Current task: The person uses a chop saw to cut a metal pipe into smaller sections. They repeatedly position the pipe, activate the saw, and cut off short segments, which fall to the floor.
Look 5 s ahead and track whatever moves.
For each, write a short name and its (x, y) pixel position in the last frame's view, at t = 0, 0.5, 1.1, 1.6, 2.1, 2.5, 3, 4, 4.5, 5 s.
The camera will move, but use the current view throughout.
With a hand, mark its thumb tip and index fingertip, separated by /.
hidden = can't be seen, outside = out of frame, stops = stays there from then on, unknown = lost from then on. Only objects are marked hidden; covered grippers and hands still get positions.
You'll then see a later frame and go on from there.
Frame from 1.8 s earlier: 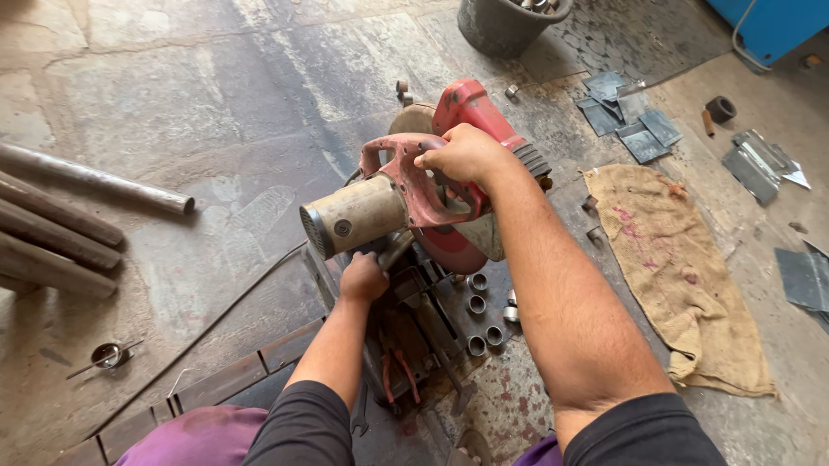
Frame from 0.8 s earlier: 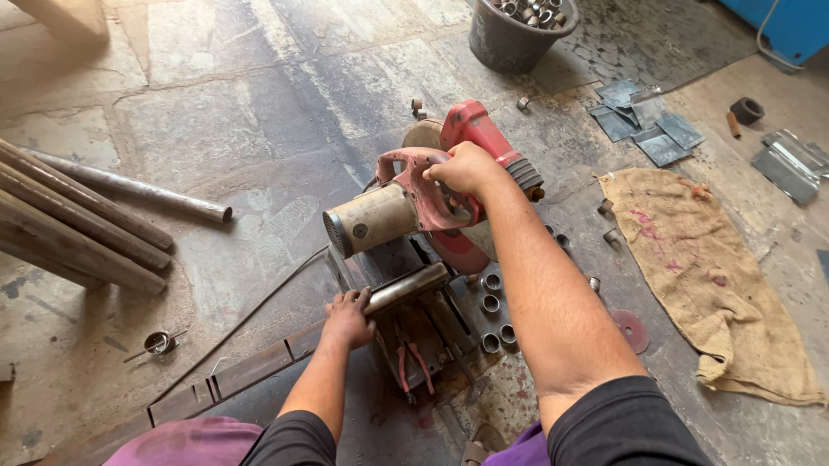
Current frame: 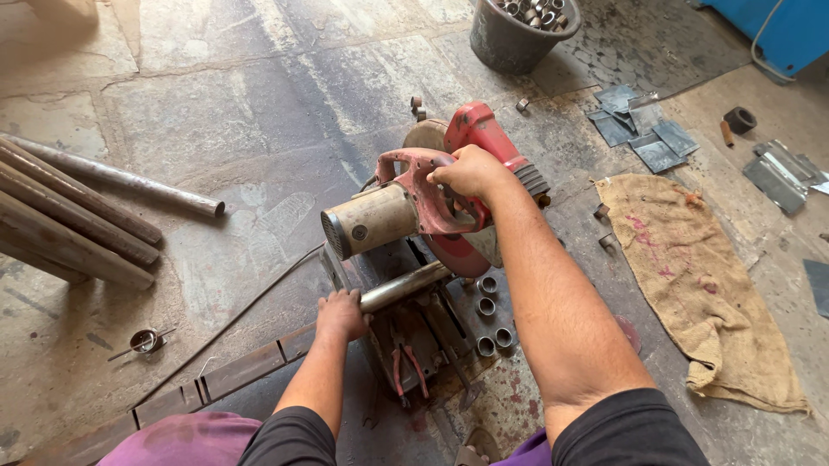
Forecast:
red chop saw: (430, 207) (426, 208) (429, 215) (429, 214) (430, 214) (430, 214) (430, 216) (431, 219) stops
right hand: (431, 181)/(441, 181) (432, 185)/(443, 192) (438, 202)/(445, 208) (436, 200)/(443, 203) (441, 202)/(443, 202) (440, 203)/(446, 202) (442, 206)/(449, 205) (445, 215)/(451, 210) (447, 219)/(454, 214) (448, 225)/(455, 218)

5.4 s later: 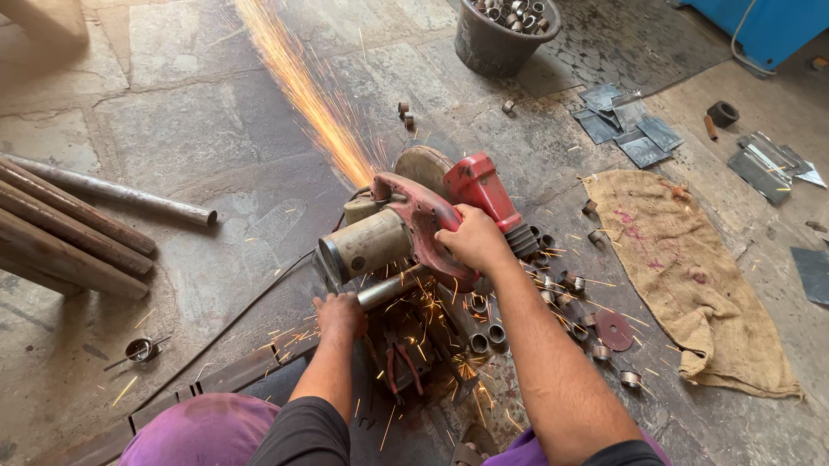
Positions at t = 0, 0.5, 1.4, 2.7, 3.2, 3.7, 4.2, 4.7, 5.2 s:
red chop saw: (421, 232) (422, 236) (421, 240) (423, 245) (423, 244) (424, 244) (425, 250) (414, 216) (415, 214)
left hand: (360, 317)/(352, 304) (359, 316)/(353, 303) (359, 316)/(355, 303) (357, 316)/(358, 306) (354, 311)/(359, 301) (356, 317)/(359, 305) (358, 327)/(356, 312) (373, 328)/(367, 306) (363, 319)/(363, 283)
right hand: (439, 236)/(444, 224) (442, 242)/(448, 225) (445, 251)/(452, 233) (447, 262)/(453, 242) (447, 264)/(453, 243) (448, 265)/(455, 244) (453, 267)/(455, 252) (431, 196)/(433, 195) (430, 196)/(433, 193)

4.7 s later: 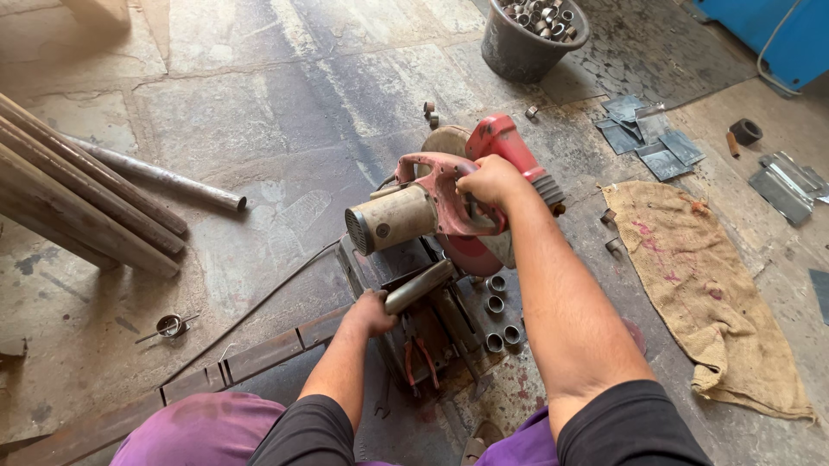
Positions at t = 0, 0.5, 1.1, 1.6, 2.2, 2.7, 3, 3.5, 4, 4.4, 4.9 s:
left hand: (392, 319)/(386, 297) (382, 309)/(384, 274) (386, 305)/(389, 279) (388, 302)/(390, 290) stops
right hand: (462, 188)/(463, 187) (462, 187)/(464, 185) (460, 191)/(461, 190) (464, 204)/(466, 206) (465, 209)/(467, 208) (463, 209)/(468, 206) (465, 209)/(470, 207) (464, 210)/(471, 208) (467, 214)/(472, 212) (467, 217)/(473, 215) (468, 221)/(475, 216)

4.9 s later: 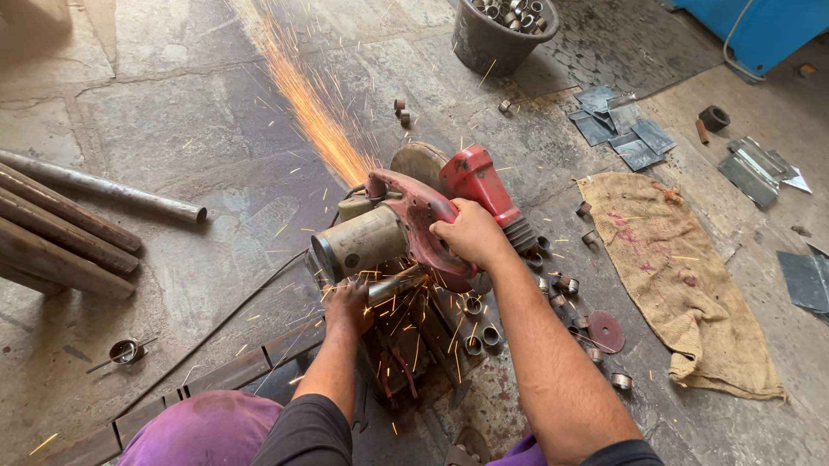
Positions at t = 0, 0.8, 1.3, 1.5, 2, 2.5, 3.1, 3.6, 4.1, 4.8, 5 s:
red chop saw: (414, 228) (414, 232) (414, 235) (414, 236) (415, 238) (414, 240) (416, 242) (416, 243) stops
right hand: (434, 229)/(441, 223) (435, 237)/(441, 228) (438, 244)/(443, 231) (437, 245)/(443, 230) (438, 250)/(445, 233) (439, 256)/(445, 239) (440, 260)/(447, 243) (440, 264)/(448, 246) (441, 265)/(448, 246) (443, 267)/(450, 248) (446, 274)/(455, 253)

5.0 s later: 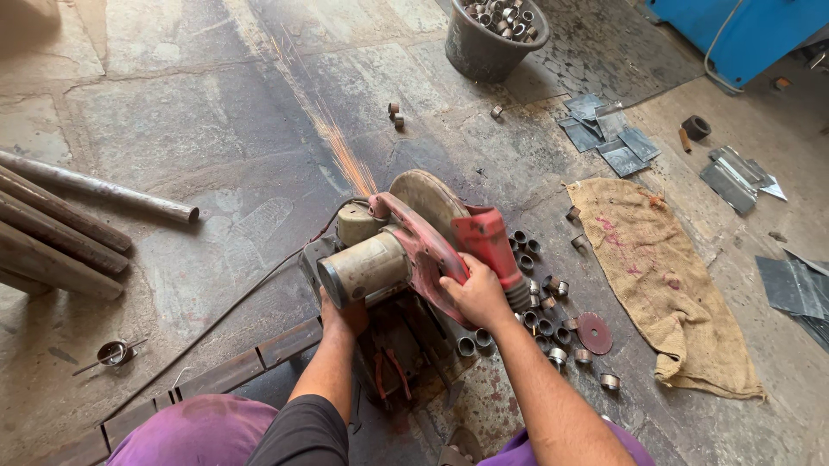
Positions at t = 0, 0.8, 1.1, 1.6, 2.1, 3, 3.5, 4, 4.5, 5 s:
red chop saw: (417, 252) (410, 223) stops
red-handled pliers: (387, 365) (387, 365) (387, 365) (391, 371) (389, 369) (351, 355) (321, 338) (321, 332) (327, 332) (328, 331)
left hand: (358, 298)/(356, 286) (364, 324)/(357, 295) (381, 355)/(381, 343) (389, 396)/(375, 377) (387, 389)/(390, 386) (318, 381)/(344, 353) (297, 370)/(302, 346) (301, 361)/(304, 342) (311, 355)/(312, 329) (304, 345)/(310, 321)
right hand: (442, 280)/(451, 259) (423, 196)/(429, 196) (425, 199)/(432, 196) (417, 196)/(428, 197) (416, 195)/(429, 197) (421, 199)/(428, 200) (423, 201)/(428, 203) stops

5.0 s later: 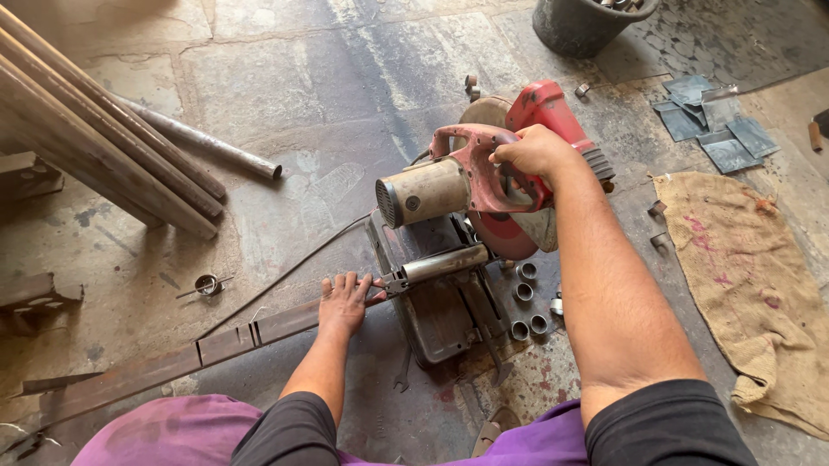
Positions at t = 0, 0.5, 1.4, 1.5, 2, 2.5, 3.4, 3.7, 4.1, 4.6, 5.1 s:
left hand: (359, 296)/(368, 274) (359, 305)/(368, 276) (361, 303)/(373, 267) (362, 309)/(369, 272) (370, 304)/(375, 281) (367, 295)/(372, 280) (371, 291)/(373, 280) (384, 288)/(373, 284) (385, 287)/(372, 280) (373, 292)/(372, 285) (371, 290)/(371, 282)
right hand: (496, 160)/(498, 162) (496, 160)/(497, 161) (495, 160)/(497, 162) (495, 160)/(497, 162) (493, 159)/(495, 161) (498, 177)/(503, 179) (502, 184)/(506, 187) stops

